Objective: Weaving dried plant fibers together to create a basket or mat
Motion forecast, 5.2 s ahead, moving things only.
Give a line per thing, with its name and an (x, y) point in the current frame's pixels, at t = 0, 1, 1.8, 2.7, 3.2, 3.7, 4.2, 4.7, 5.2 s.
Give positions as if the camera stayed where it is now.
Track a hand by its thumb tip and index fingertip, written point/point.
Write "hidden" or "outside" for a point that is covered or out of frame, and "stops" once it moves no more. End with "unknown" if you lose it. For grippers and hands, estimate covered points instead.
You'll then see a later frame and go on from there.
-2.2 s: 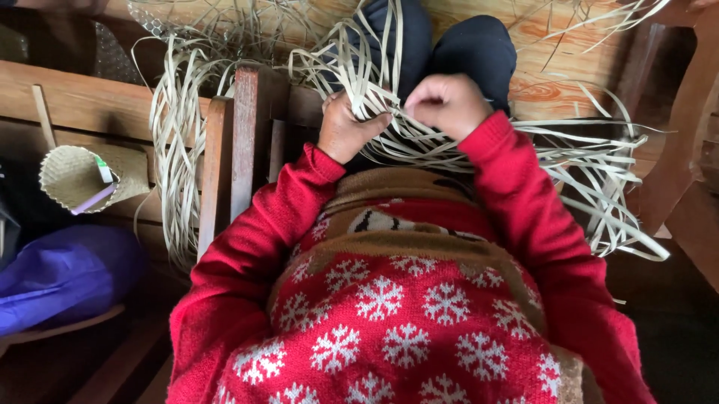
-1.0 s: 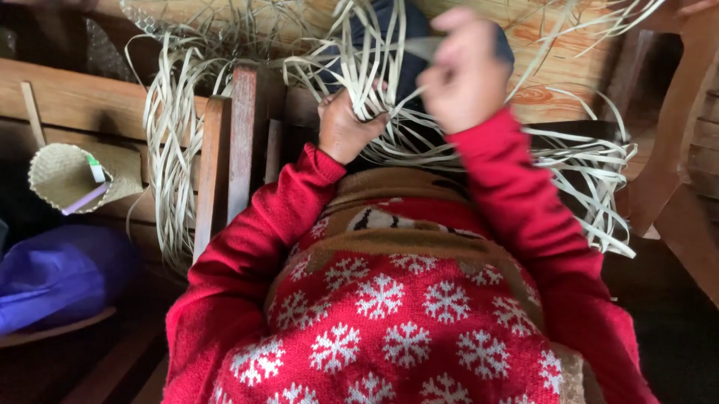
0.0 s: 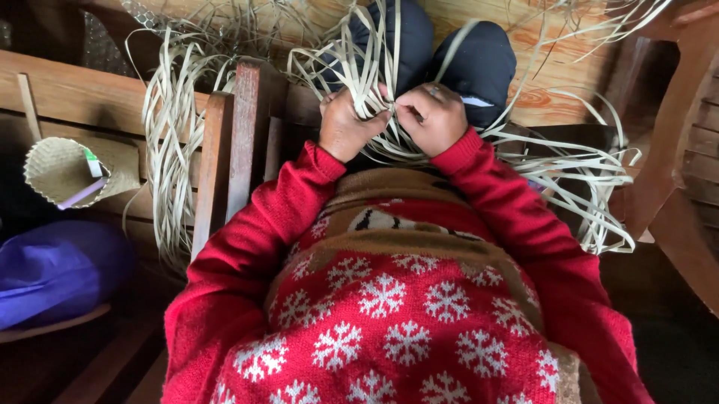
partly woven bunch of pale fiber strips: (385, 111) (378, 114) (363, 102) (381, 107) stops
left hand: (394, 118)/(381, 96) (382, 91)/(355, 67) (380, 117)/(371, 103) (386, 116)/(379, 104) (386, 117)/(381, 104) (390, 123)/(384, 104) (385, 116)/(378, 98) (381, 113)/(380, 101) (382, 119)/(380, 103)
right hand: (399, 98)/(400, 105) (385, 143)/(394, 105) (386, 93)/(382, 87) (392, 128)/(391, 88) (392, 108)/(392, 102) (397, 100)/(400, 94) (405, 106)/(405, 98) (412, 101)/(402, 98) (388, 95)/(388, 99)

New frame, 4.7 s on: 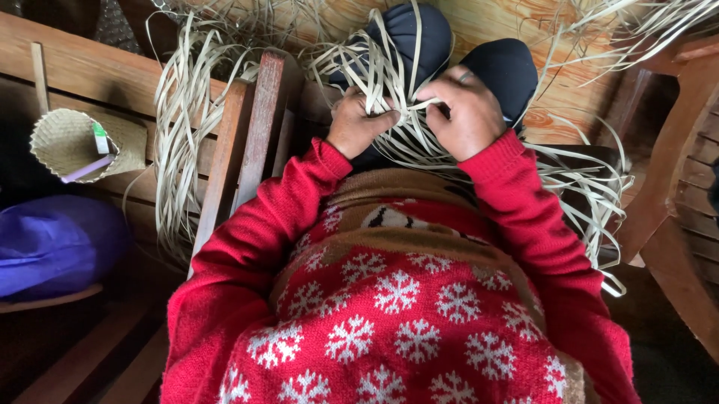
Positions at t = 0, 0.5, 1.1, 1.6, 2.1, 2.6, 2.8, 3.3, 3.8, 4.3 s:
left hand: (397, 117)/(398, 105) (397, 123)/(398, 107) (398, 125)/(392, 112) (399, 116)/(397, 100) (394, 109)/(391, 102) (388, 105)/(391, 98) (386, 105)/(390, 98) (388, 106)/(391, 99) (401, 116)/(401, 100) (401, 110)/(402, 99)
right hand: (431, 107)/(422, 103) (407, 99)/(408, 103) (395, 92)/(396, 98) (406, 96)/(407, 92) (407, 84)/(410, 85) (405, 78)/(408, 81) (405, 79)/(410, 83) (402, 93)/(409, 95) (414, 91)/(407, 96) (455, 61)/(464, 13)

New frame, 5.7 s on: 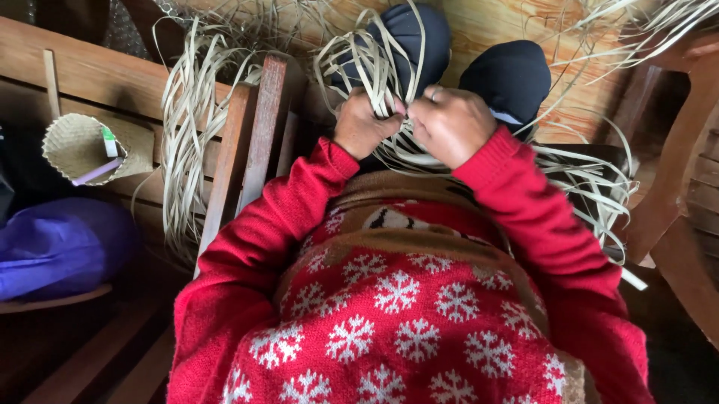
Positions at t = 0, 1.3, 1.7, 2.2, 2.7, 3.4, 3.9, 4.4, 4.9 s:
partly woven bunch of pale fiber strips: (402, 119) (420, 95) (413, 98) (407, 106) (407, 111) (411, 114) (411, 114) (415, 102) (410, 111)
left hand: (410, 118)/(409, 110) (417, 91)/(412, 63) (417, 95)/(410, 69) (396, 106)/(388, 87) (407, 110)/(401, 93) (410, 119)/(406, 109) (414, 120)/(412, 108) (408, 104)/(404, 97) (405, 111)/(406, 101)
right hand: (417, 119)/(424, 123) (483, 32)/(462, 45) (420, 81)/(424, 87) (421, 86)/(427, 90) (408, 103)/(409, 101) (412, 101)/(415, 100) (417, 98)/(418, 106) (428, 94)/(429, 90) (418, 116)/(423, 112)

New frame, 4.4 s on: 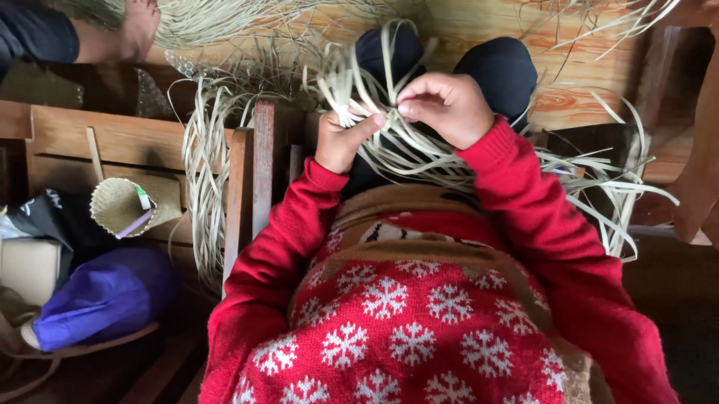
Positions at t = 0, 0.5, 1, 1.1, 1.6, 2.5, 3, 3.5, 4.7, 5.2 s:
partly woven bunch of pale fiber strips: (390, 117) (390, 125) (391, 128) (392, 125) (389, 125) (392, 130) (392, 130) (393, 130) (387, 131) (385, 132)
left hand: (383, 120)/(380, 114) (385, 125)/(385, 116) (393, 129)/(395, 121) (397, 122)/(400, 115) (393, 124)/(394, 122) (391, 131)/(392, 123) (392, 131)/(396, 125) (394, 128)/(397, 118) (391, 130)/(394, 121) (389, 131)/(391, 126)
right hand: (399, 107)/(399, 103) (399, 128)/(403, 124) (404, 130)/(396, 125) (403, 124)/(397, 117) (399, 121)/(401, 116) (403, 118)/(396, 124) (402, 129)/(401, 126) (412, 116)/(413, 127) (399, 133)/(390, 130) (397, 132)/(389, 130)

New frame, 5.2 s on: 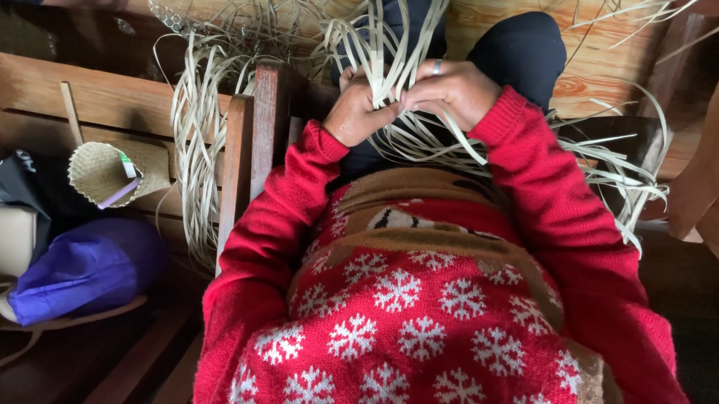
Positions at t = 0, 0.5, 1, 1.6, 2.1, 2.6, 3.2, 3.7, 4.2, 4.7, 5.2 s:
partly woven bunch of pale fiber strips: (397, 108) (395, 108) (398, 109) (402, 104) (405, 106) (400, 105) (403, 94) (417, 91) (413, 98) (414, 101) (401, 98)
left hand: (400, 107)/(403, 102) (405, 103)/(403, 96) (409, 109)/(404, 99) (407, 104)/(400, 104) (407, 105)/(407, 97) (406, 109)/(409, 83) (412, 86)/(402, 56) (413, 80)/(414, 67) (413, 83)/(407, 69) (418, 80)/(409, 62) outside
right hand: (411, 108)/(403, 106) (404, 109)/(402, 109) (402, 97)/(398, 98) (417, 90)/(413, 91) (421, 90)/(424, 99) (413, 101)/(408, 98) (417, 79)/(416, 78) (427, 165)/(418, 145) (404, 129)/(423, 69) (401, 151)/(437, 63) (427, 128)/(439, 64)

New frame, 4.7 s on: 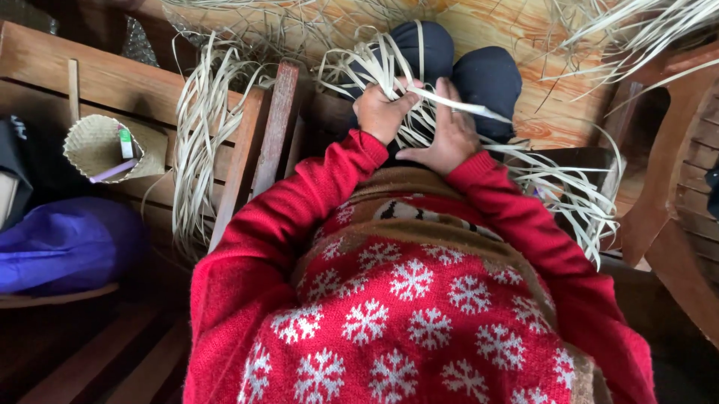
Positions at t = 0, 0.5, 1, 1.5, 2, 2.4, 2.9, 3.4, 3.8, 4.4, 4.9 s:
partly woven bunch of pale fiber strips: (418, 110) (407, 108) (396, 103) (402, 97) (400, 99) (416, 98) (405, 105) stops
single long pale fiber strip: hidden hidden hidden hidden hidden (166, 77) (332, 68) (549, 19) (466, 122) (369, 46) (371, 150)
left hand: (421, 96)/(414, 80) (351, 2)/(331, 5) (385, 124)/(374, 103) (381, 116)/(366, 94) (185, 128)/(181, 128) (142, 96)/(142, 92) (447, 87)/(422, 119) outside/(1, 16) (464, 120)/(446, 129) outside (285, 24)/(306, 20)
right hand: (400, 156)/(440, 81) (422, 142)/(438, 86) (404, 116)/(406, 105) (391, 136)/(391, 136) (396, 129)/(398, 129) (412, 134)/(409, 134) (463, 92)/(449, 102) (691, 42)/(676, 49) (466, 129)/(456, 148) (516, 105)/(501, 129) (423, 187)/(430, 201)

